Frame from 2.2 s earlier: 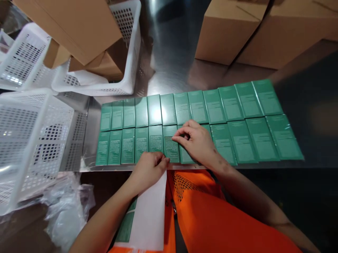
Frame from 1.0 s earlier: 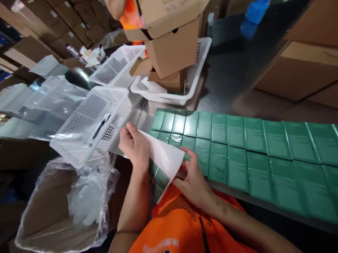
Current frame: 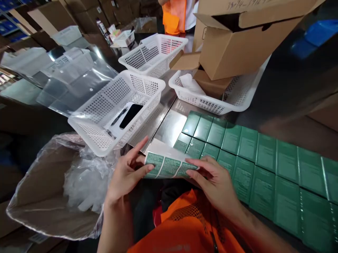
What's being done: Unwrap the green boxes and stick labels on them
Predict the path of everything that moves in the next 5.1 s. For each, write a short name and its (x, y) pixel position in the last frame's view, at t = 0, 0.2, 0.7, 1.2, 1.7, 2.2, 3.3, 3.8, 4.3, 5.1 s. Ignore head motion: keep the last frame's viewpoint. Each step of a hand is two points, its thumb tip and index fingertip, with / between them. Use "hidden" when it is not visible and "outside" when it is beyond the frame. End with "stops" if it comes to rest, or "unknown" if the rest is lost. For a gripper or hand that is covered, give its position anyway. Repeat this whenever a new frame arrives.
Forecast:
white-backed sheet of green labels: (169, 163) (170, 166) (178, 162) (146, 152) (168, 153) (170, 152) (179, 160) (193, 162) (181, 169) (187, 164)
green label: hidden hidden (196, 162) (215, 142) (192, 125) (191, 127) (189, 124) stops
green label: hidden hidden hidden hidden hidden hidden hidden (200, 198) (211, 131) (204, 129)
left hand: (154, 163)/(147, 140) (155, 160)/(154, 155) (171, 148)/(167, 141) (160, 124)/(160, 129) (187, 127)/(181, 134) (187, 128)/(180, 133) (167, 120)/(165, 136) (171, 116)/(171, 131) (205, 135)/(197, 141) (199, 133)/(193, 139)
right hand: (189, 167)/(185, 159) (194, 165)/(187, 162) (208, 158)/(204, 158) (219, 138)/(219, 141) (197, 116)/(198, 118) (195, 117)/(197, 121) (193, 137)/(197, 124) (214, 191)/(205, 199) (220, 121)/(218, 122) (207, 121)/(207, 123)

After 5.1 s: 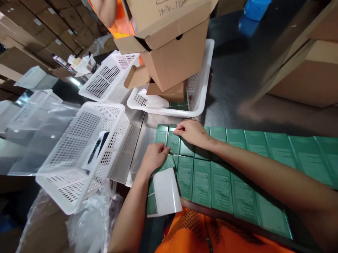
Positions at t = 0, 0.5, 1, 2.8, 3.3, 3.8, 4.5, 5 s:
white-backed sheet of green labels: (163, 188) (161, 194) (172, 193) (161, 211) (169, 200) (170, 196) (170, 213) (156, 188)
green label: hidden hidden (161, 165) (191, 145) (188, 143) (187, 143) stops
left hand: (169, 148)/(164, 156) (168, 151)/(163, 159) (140, 150)/(146, 151) (187, 154)/(182, 155) (184, 149)/(180, 158) (183, 150)/(180, 158) (172, 155)/(169, 163) (118, 160)/(118, 160)
right hand: (175, 131)/(176, 133) (172, 130)/(177, 120) (165, 167)/(166, 162) (195, 136)/(196, 136) (188, 131)/(191, 133) (188, 132)/(190, 134) (185, 131)/(191, 122) (186, 182)/(188, 157)

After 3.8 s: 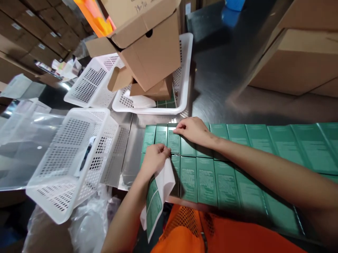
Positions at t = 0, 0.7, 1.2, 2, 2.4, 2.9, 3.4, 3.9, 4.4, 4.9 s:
white-backed sheet of green labels: (157, 195) (157, 211) (142, 189) (157, 215) (163, 234) (166, 221) (167, 212) (174, 207) (174, 211) (177, 204)
green label: hidden hidden hidden (182, 210) (190, 210) (205, 189) (187, 145) (188, 144) (187, 144) (186, 140)
green label: hidden hidden hidden (161, 205) (167, 203) hidden hidden hidden hidden (177, 171)
green label: hidden hidden hidden (136, 217) (143, 213) hidden hidden hidden hidden hidden
left hand: (170, 148)/(167, 157) (157, 155)/(155, 163) (101, 166)/(102, 165) (138, 209)/(120, 177) (141, 204)/(137, 203) unknown
right hand: (174, 130)/(176, 132) (171, 129)/(177, 120) (166, 181)/(169, 156) (186, 205)/(178, 196) (198, 200)/(192, 188) (222, 182)/(222, 185) (186, 134)/(188, 135) (187, 132)/(190, 134) (184, 131)/(191, 120) (185, 171)/(187, 165)

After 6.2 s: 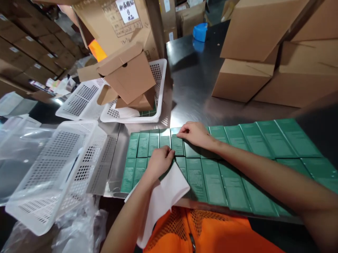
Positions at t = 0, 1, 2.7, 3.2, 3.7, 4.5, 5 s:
white-backed sheet of green labels: (163, 197) (169, 192) hidden hidden hidden hidden hidden
green label: hidden (160, 159) hidden (173, 181) (189, 189) (192, 148) (190, 147)
left hand: (173, 150)/(171, 157) (149, 145)/(146, 139) unknown
right hand: (177, 134)/(179, 135) (163, 166)/(165, 152) unknown

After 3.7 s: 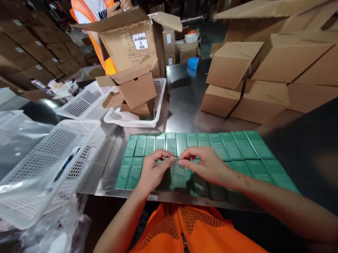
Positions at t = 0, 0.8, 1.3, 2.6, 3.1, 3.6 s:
green label: (180, 174) (183, 148) stops
left hand: (175, 158)/(175, 162) (178, 154)/(177, 159) (179, 154)/(178, 159) (161, 173)/(163, 179) (116, 162)/(117, 163) (132, 146)/(128, 151)
right hand: (180, 161)/(180, 164) (183, 139)/(183, 140) (183, 139)/(184, 140) (179, 140)/(182, 133) (199, 137)/(198, 128) (261, 152)/(269, 144)

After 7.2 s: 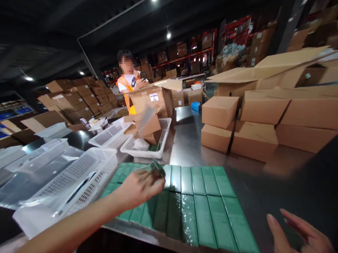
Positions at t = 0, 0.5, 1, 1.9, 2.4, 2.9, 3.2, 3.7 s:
white-backed sheet of green labels: (153, 169) (144, 189) (162, 208) (152, 198) (133, 212) (133, 210) (133, 213) (130, 216)
left hand: (155, 179)/(163, 180) (156, 235)/(164, 225) (166, 239)/(173, 238) (135, 202)/(130, 185) (131, 193)/(133, 188) (123, 196)/(119, 192) (122, 200)/(118, 196) (119, 200)/(115, 197)

